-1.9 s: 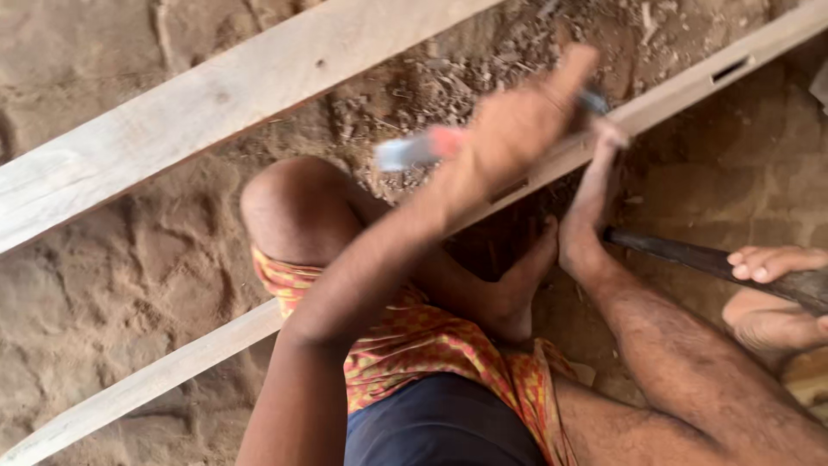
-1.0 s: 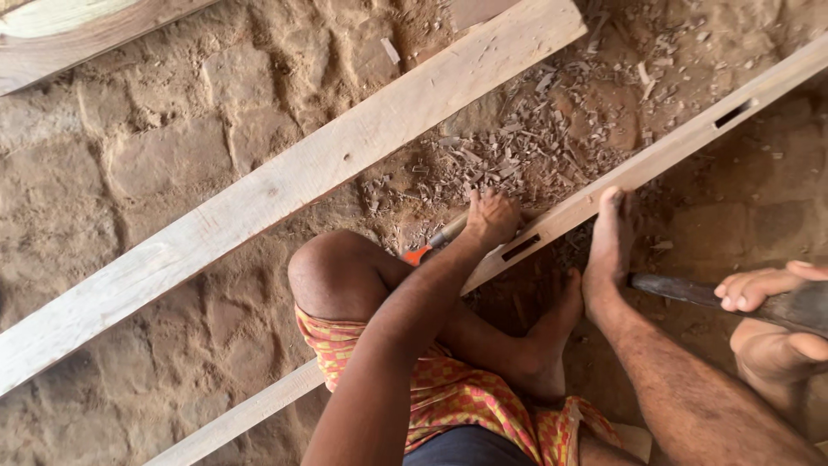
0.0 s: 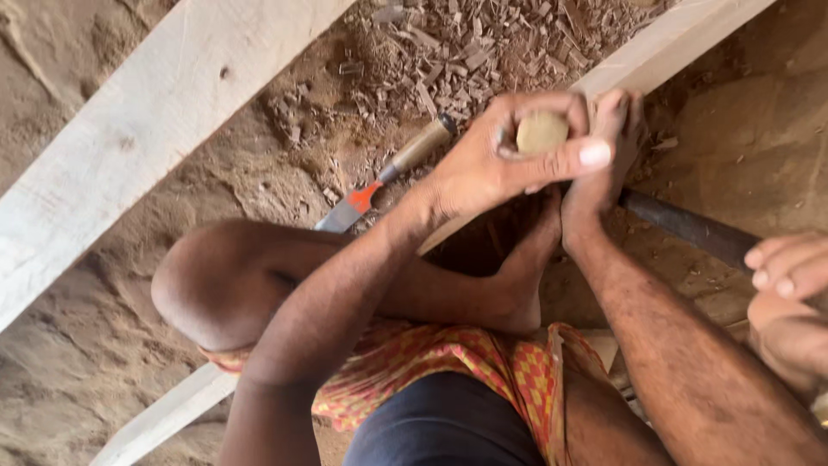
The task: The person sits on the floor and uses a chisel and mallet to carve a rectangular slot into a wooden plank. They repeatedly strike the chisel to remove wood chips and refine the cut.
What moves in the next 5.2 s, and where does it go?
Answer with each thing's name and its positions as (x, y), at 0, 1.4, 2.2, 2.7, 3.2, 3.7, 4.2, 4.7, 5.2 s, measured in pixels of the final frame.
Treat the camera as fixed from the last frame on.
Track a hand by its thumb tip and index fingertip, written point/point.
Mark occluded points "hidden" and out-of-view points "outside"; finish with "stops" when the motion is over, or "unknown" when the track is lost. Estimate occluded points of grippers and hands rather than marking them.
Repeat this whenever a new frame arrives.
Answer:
narrow chisel with wooden handle: (538, 136) (498, 179) (466, 222) (448, 215) (455, 200) (433, 206) (422, 199) (476, 144) (466, 143)
adze-style hammer with dark handle: (750, 251) (738, 278) (766, 241) (767, 241) (749, 230) (763, 241) (767, 251) (799, 267) (755, 261)
left hand: (594, 162)/(572, 160) (527, 201)/(529, 184) (523, 218)/(494, 239) (460, 216)/(455, 233) (453, 221)/(443, 210) (440, 209)/(421, 200) (435, 210)/(415, 199) (473, 151)/(476, 125) (531, 165)/(522, 140)
right hand: outside/(786, 290) (644, 237)/(650, 174) (766, 287)/(800, 203) (774, 286)/(802, 201) (747, 266)/(774, 186) (779, 272)/(797, 193) (806, 285)/(819, 208) outside (609, 116)/(617, 97)

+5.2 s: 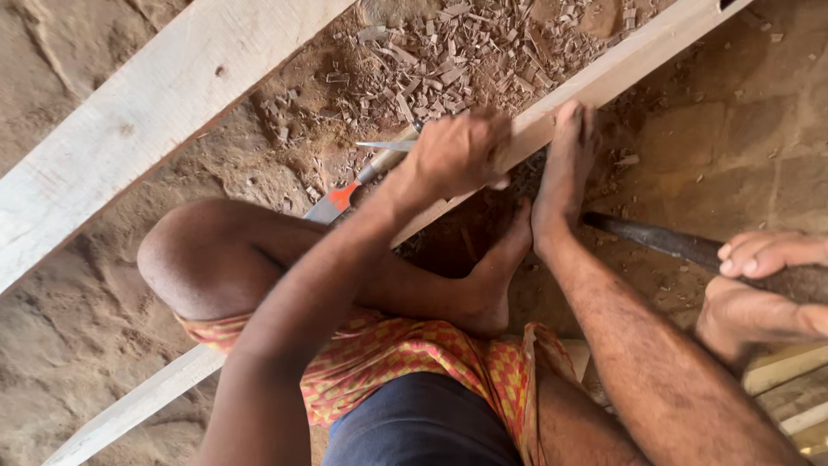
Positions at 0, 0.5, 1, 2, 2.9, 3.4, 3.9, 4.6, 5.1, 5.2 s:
narrow chisel with wooden handle: (446, 146) (448, 149) (507, 120) (555, 138) (620, 163) (600, 127) (608, 106) (568, 149) (540, 126) (549, 130)
adze-style hammer with dark handle: (731, 261) (730, 271) (732, 271) (739, 266) (707, 235) (742, 230) (782, 261) (774, 269) (749, 280) (762, 283)
left hand: (508, 168)/(499, 144) (484, 124)/(505, 110) (555, 139)/(542, 122) (599, 149)/(582, 124) (636, 199)/(635, 149) (617, 160)/(605, 132) (643, 119)/(615, 126) (602, 175)/(574, 108) (591, 156)/(575, 147) (597, 160)/(580, 160)
right hand: (580, 120)/(592, 109) (580, 117)/(600, 108) (583, 128)/(606, 114) (575, 113)/(562, 107) (559, 159)/(561, 151) (771, 297)/(731, 222) (819, 341)/(789, 241) (814, 361)/(784, 254) (551, 141)/(543, 125) (557, 151)/(546, 139)

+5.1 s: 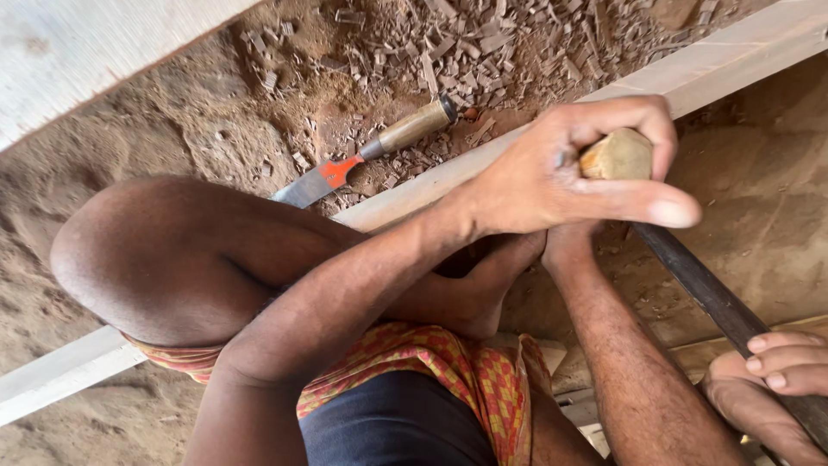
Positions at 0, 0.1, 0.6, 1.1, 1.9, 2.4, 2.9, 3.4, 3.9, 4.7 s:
narrow chisel with wooden handle: (613, 158) (615, 159) (637, 163) (626, 151) (643, 122) (598, 135) (599, 138) (601, 134) (551, 174) (549, 140)
adze-style hammer with dark handle: (750, 337) (754, 334) (745, 302) (684, 210) (762, 307) (725, 290) (716, 280) (715, 290) (708, 311) (671, 299)
left hand: (678, 218)/(644, 190) (672, 216)/(638, 199) (664, 197)/(653, 177) (620, 195)/(629, 160) (673, 156)/(652, 153) (597, 163)/(614, 138) (594, 171)/(602, 154) (609, 164)/(579, 159) (602, 172)/(592, 163) (577, 179)/(552, 171)
right hand: (582, 146)/(572, 123) (579, 154)/(567, 136) (559, 153)/(560, 143) (603, 206)/(618, 200) (699, 219)/(723, 206) (565, 148)/(578, 143) (609, 134)/(617, 130) (677, 245)/(699, 254) (695, 274)/(721, 285) (589, 147)/(592, 140)

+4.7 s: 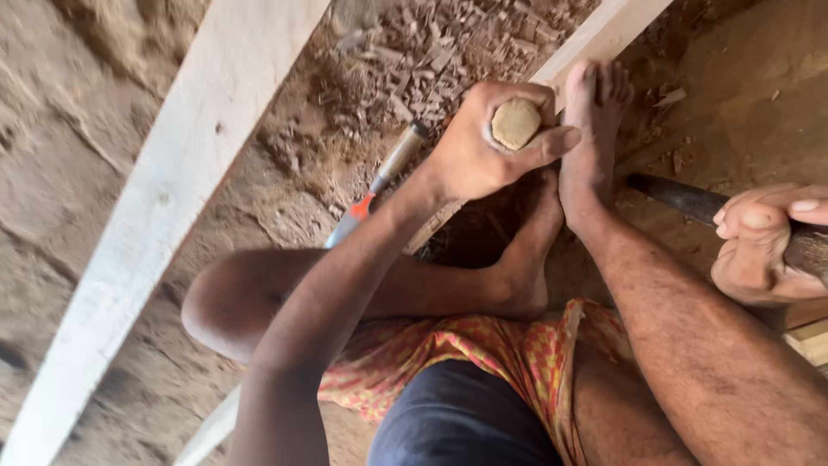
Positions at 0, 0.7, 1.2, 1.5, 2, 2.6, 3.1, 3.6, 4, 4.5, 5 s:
narrow chisel with wooden handle: (514, 126) (611, 113) (607, 95) (583, 145) (503, 215) (471, 161) (399, 166) (459, 161) (528, 188) (494, 195) (451, 215)
adze-style hammer with dark handle: (757, 227) (722, 240) (787, 211) (798, 153) (758, 174) (769, 197) (729, 205) (729, 211) (749, 201) (696, 215) (784, 182)
left hand: (553, 149)/(530, 150) (602, 137)/(607, 104) (605, 122)/(613, 100) (575, 167)/(593, 151) (542, 212)/(538, 201) (525, 200)/(503, 172) (465, 139)/(452, 130) (513, 179)/(488, 179) (547, 219)/(535, 202) (538, 200)/(525, 195) (485, 208)/(481, 213)
right hand: (592, 106)/(603, 95) (570, 115)/(582, 108) (567, 132)/(578, 130) (717, 149)/(731, 132) (628, 153)/(647, 161) (579, 78)/(602, 61) (584, 68)/(618, 44) (588, 73)/(625, 48) (594, 67)/(633, 39) (656, 71)/(619, 23) (614, 103)/(604, 49)

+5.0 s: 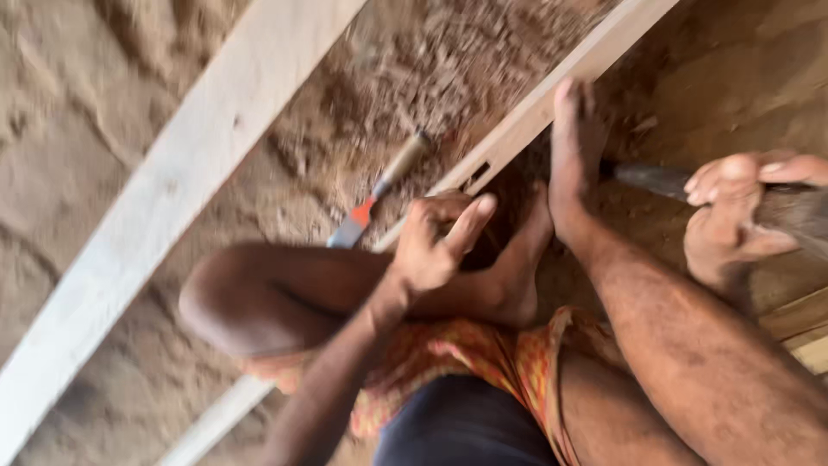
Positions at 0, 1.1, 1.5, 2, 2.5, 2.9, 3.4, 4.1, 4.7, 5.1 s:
narrow chisel with wooden handle: (449, 220) (424, 148) (456, 129) (527, 186) (540, 197) (548, 171) (475, 204) (445, 220) (411, 174) (317, 85)
adze-style hammer with dark handle: (750, 203) (767, 175) (748, 210) (747, 228) (652, 198) (716, 181) (747, 181) (770, 175) (817, 173) (749, 203)
left hand: (482, 213)/(477, 220) (431, 157)/(420, 129) (509, 140)/(480, 133) (567, 218)/(546, 195) (546, 225)/(552, 197) (580, 173)/(558, 180) (504, 201)/(498, 202) (450, 223)/(462, 217) (396, 204)/(391, 198) (400, 95)/(333, 61)
right hand: (597, 132)/(586, 84) (736, 139)/(774, 139) (769, 203)/(795, 196) (789, 271)/(785, 219) (573, 122)/(589, 104) (554, 94)/(569, 78) (699, 109)/(712, 98) (774, 145)/(816, 132) outside (739, 130)/(769, 94)

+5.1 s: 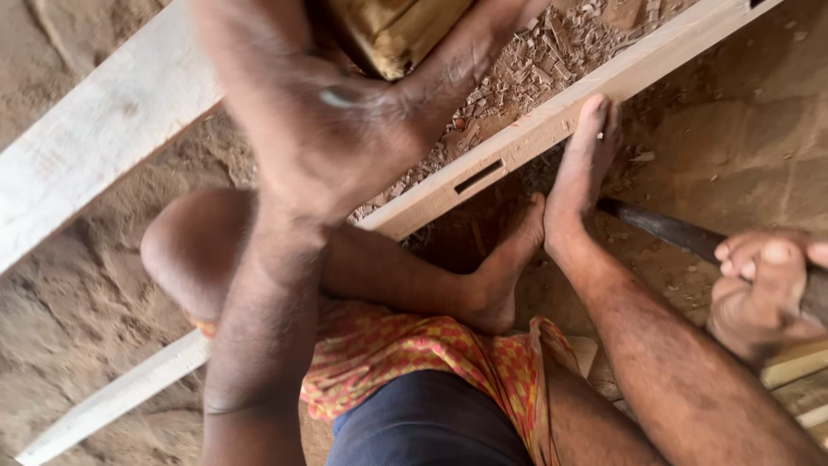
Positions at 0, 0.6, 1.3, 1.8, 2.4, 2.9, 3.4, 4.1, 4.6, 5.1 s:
narrow chisel with wooden handle: (388, 32) (554, 129) (544, 193) (451, 233) (462, 194) (547, 128) (533, 156) (553, 178) (571, 143) (582, 171)
adze-style hammer with dark handle: (737, 256) (721, 284) (704, 277) (685, 294) (671, 304) (673, 302) (659, 306) (754, 320) (724, 289) (696, 265)
left hand: (480, 71)/(417, 8) (598, 167)/(571, 160) (566, 207)/(539, 212) (488, 238)/(462, 240) (479, 209)/(454, 210) (550, 151)/(545, 146) (558, 216)/(584, 112) (570, 217)/(579, 165) (608, 180)/(583, 155) (617, 216)/(590, 182)
right hand: (749, 187)/(779, 159) (570, 151)/(556, 137) (566, 142)/(584, 121) (584, 163)/(581, 121) (592, 140)/(600, 136) (595, 136)/(597, 124) (598, 146)/(590, 132) (600, 136)/(603, 125) (593, 166)/(586, 157) (568, 173)/(552, 162)

